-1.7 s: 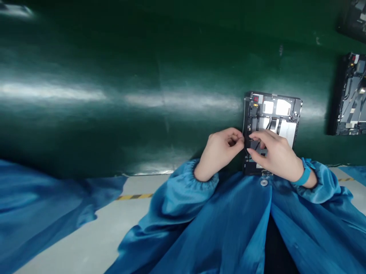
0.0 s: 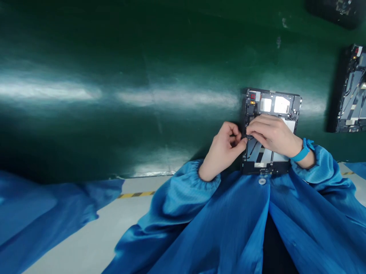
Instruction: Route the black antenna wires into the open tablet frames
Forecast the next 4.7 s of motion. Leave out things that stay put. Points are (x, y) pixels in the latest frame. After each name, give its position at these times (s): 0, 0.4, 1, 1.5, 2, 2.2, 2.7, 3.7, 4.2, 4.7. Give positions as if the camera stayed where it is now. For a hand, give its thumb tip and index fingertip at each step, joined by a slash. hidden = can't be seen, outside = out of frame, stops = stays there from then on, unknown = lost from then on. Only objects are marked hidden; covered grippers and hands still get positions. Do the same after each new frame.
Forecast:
open black tablet frame: (337, 11) (337, 11) (337, 11) (337, 11) (337, 11) (337, 11) (337, 11) outside outside (264, 120)
left hand: (246, 141)/(237, 135) (245, 140)/(236, 134) (245, 133)/(235, 127) (246, 119)/(234, 111) (250, 115)/(238, 109) (250, 114)/(238, 108) unknown
right hand: (250, 130)/(245, 138) (252, 122)/(247, 129) (250, 117)/(245, 125) (255, 109)/(249, 110) (260, 111)/(251, 111) (259, 109)/(252, 110) (293, 122)/(302, 107) unknown

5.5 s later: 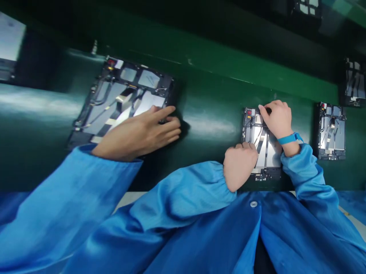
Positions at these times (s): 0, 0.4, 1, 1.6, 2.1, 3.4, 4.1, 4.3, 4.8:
left hand: (245, 153)/(251, 158) (224, 144)/(219, 137) (243, 132)/(241, 127) (241, 129)/(241, 128) (243, 123)/(240, 127) (255, 135)/(250, 132) (253, 137)/(253, 137) stops
right hand: (259, 106)/(263, 110) (266, 120)/(262, 120) (260, 138)/(259, 141) (262, 139)/(259, 142) (262, 139)/(259, 142) (274, 128)/(267, 126) (273, 135)/(269, 134) (275, 138)/(273, 136) (277, 134)/(275, 132)

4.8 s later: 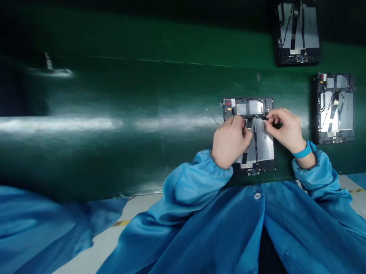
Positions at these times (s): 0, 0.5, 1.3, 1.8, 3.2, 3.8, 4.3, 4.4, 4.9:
left hand: (242, 129)/(243, 128) (257, 120)/(258, 118) (269, 116)/(270, 117) (264, 111)/(265, 114) (217, 142)/(222, 144) (233, 154)/(228, 131) (233, 148)/(226, 132) (233, 146)/(226, 132) (232, 142)/(224, 131)
right hand: (269, 122)/(265, 120) (272, 119)/(278, 117) (272, 116)/(283, 114) (267, 116)/(275, 112) (238, 143)/(237, 135) (233, 140)/(233, 146) (232, 131)/(230, 137) (232, 131)/(230, 136) (233, 122)/(230, 128)

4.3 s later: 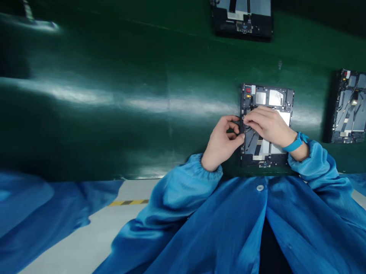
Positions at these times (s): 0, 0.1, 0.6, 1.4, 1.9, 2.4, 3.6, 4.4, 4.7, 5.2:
open black tablet frame: (266, 126) (267, 126) (266, 127) (266, 129) (266, 128) (266, 129) (0, 56) hidden hidden hidden
open black tablet frame: (242, 14) (242, 14) (242, 14) (242, 14) (242, 14) (242, 14) outside (264, 127) (260, 121) (265, 124)
left hand: (244, 138)/(238, 121) (244, 136)/(237, 121) (243, 132)/(236, 120) (242, 118)/(236, 107) (248, 110)/(235, 104) (244, 119)/(240, 109) outside (247, 135)/(235, 133) (248, 110)/(241, 103) (244, 128)/(242, 124)
right hand: (246, 121)/(243, 127) (246, 120)/(242, 126) (248, 111)/(243, 117) (252, 103)/(247, 101) (254, 103)/(247, 101) (280, 127)/(288, 114) (243, 130)/(238, 129) (281, 101)/(280, 91) (280, 103)/(280, 91) (281, 104)/(284, 89)

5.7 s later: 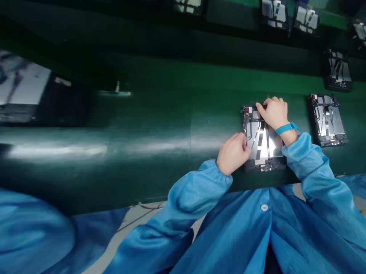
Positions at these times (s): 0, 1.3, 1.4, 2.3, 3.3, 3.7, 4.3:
left hand: (243, 147)/(246, 146) (245, 127)/(240, 124) (244, 127)/(239, 125) (241, 121)/(240, 125) (259, 127)/(259, 126) (267, 123)/(268, 125) (274, 121)/(276, 123)
right hand: (256, 103)/(262, 106) (261, 130)/(262, 135) (261, 130)/(261, 135) (268, 125)/(269, 126) (275, 125)/(277, 124) (277, 124)/(280, 124) (275, 116)/(281, 117)

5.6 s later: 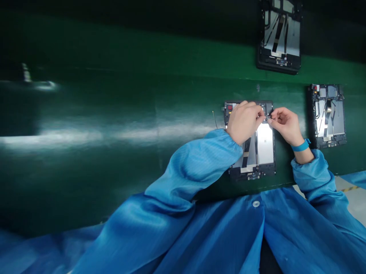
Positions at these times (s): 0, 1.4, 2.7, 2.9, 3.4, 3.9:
left hand: (261, 116)/(261, 119) (251, 135)/(253, 138) (234, 159)/(226, 155) (234, 159)/(226, 156) (233, 148)/(222, 147) (231, 147)/(220, 146)
right hand: (267, 121)/(271, 117) (267, 121)/(269, 115) (232, 144)/(230, 150) (232, 139)/(229, 146) (232, 134)/(228, 141) (232, 131)/(228, 137)

